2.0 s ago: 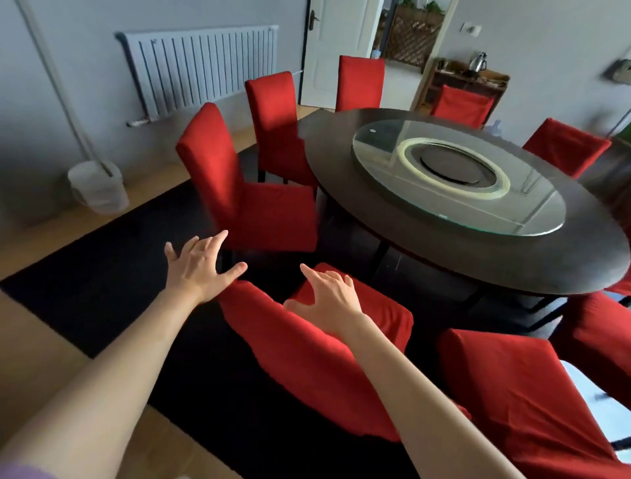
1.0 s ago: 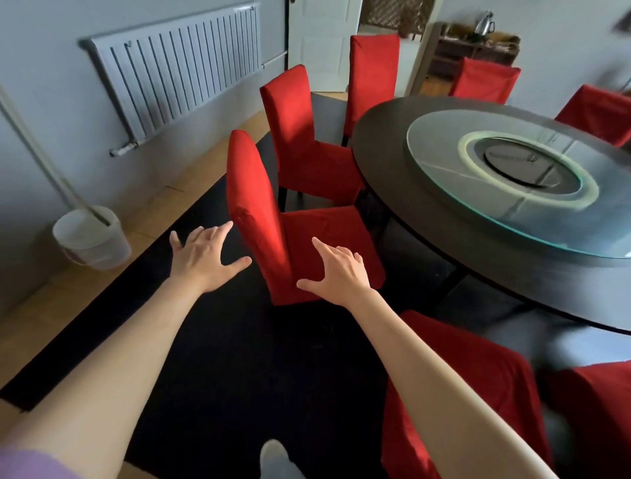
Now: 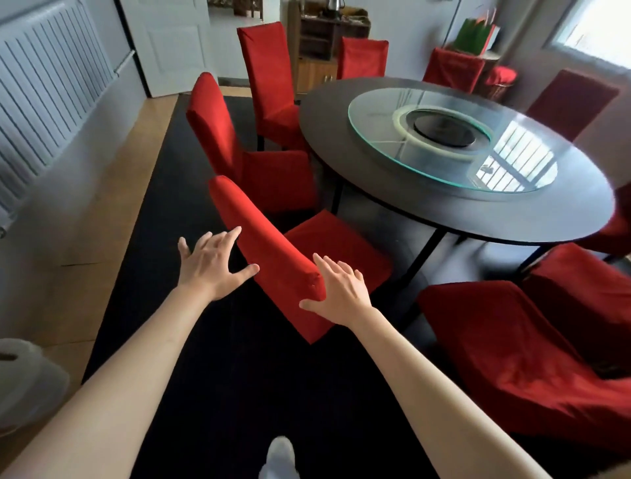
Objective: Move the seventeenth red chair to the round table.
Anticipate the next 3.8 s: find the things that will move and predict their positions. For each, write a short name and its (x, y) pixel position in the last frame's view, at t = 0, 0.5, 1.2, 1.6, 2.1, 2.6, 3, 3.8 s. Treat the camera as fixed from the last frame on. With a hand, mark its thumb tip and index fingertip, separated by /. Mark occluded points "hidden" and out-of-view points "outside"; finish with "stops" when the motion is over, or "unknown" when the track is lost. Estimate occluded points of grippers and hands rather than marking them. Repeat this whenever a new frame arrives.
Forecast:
red fabric-covered chair: (301, 265) (301, 265) (302, 264) (302, 265) (301, 268) (300, 269) (301, 269) (299, 279)
left hand: (258, 262)/(236, 222) (264, 230)/(256, 196) (251, 224)/(263, 201) (250, 228)/(265, 210) (244, 229)/(260, 212) (244, 228)/(259, 211) (242, 229)/(259, 213) (235, 222)/(257, 197)
right hand: (299, 302)/(317, 249) (283, 263)/(307, 222) (267, 265)/(308, 246) (265, 265)/(307, 251) (253, 267)/(298, 256) (253, 268)/(298, 256) (254, 270)/(297, 256) (253, 266)/(300, 248)

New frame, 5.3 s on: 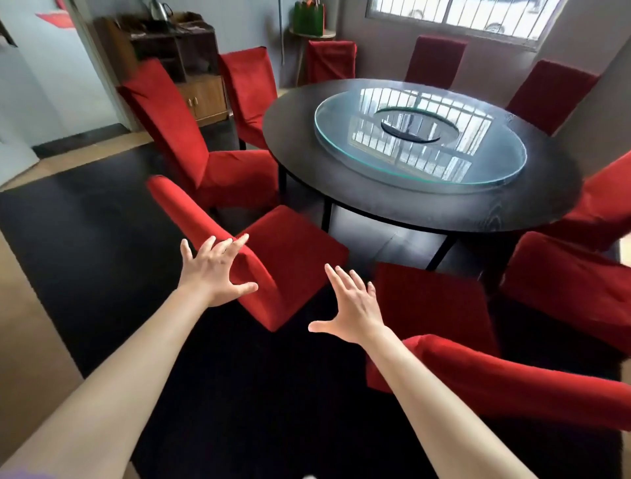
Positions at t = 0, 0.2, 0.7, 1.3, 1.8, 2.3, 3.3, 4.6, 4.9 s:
left hand: (258, 281)/(244, 228) (250, 262)/(239, 214) (208, 241)/(213, 201) (208, 241)/(221, 212) (213, 243)/(227, 222) (213, 244)/(227, 224) (147, 175)/(153, 150) (113, 93)/(124, 71) (108, 86)/(122, 66)
right hand: (307, 324)/(328, 261) (287, 304)/(308, 246) (221, 273)/(253, 226) (214, 266)/(243, 236) (222, 264)/(243, 238) (223, 264)/(243, 239) (164, 198)/(191, 171) (109, 108)/(136, 88) (102, 99)/(128, 82)

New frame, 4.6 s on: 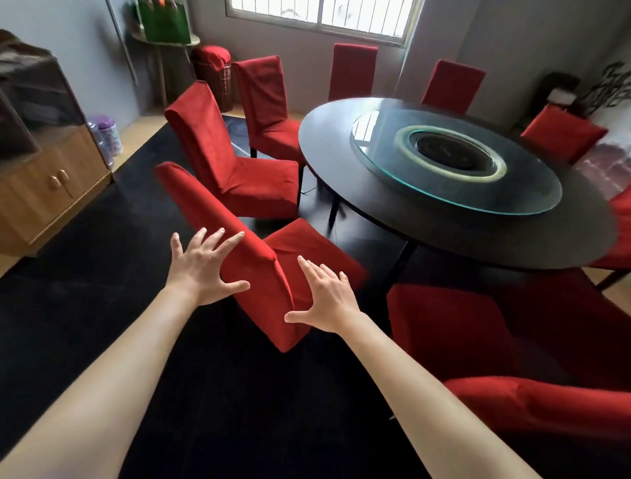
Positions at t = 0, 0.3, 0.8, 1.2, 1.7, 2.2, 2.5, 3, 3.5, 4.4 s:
left hand: (251, 281)/(240, 227) (204, 268)/(206, 214) (206, 229)/(217, 190) (208, 219)/(223, 196) stops
right hand: (283, 317)/(301, 253) (234, 304)/(268, 246) (218, 261)/(255, 219) (234, 252)/(267, 230) (231, 252)/(261, 236) (233, 252)/(262, 236) (232, 253)/(261, 238) (241, 256)/(268, 238) stops

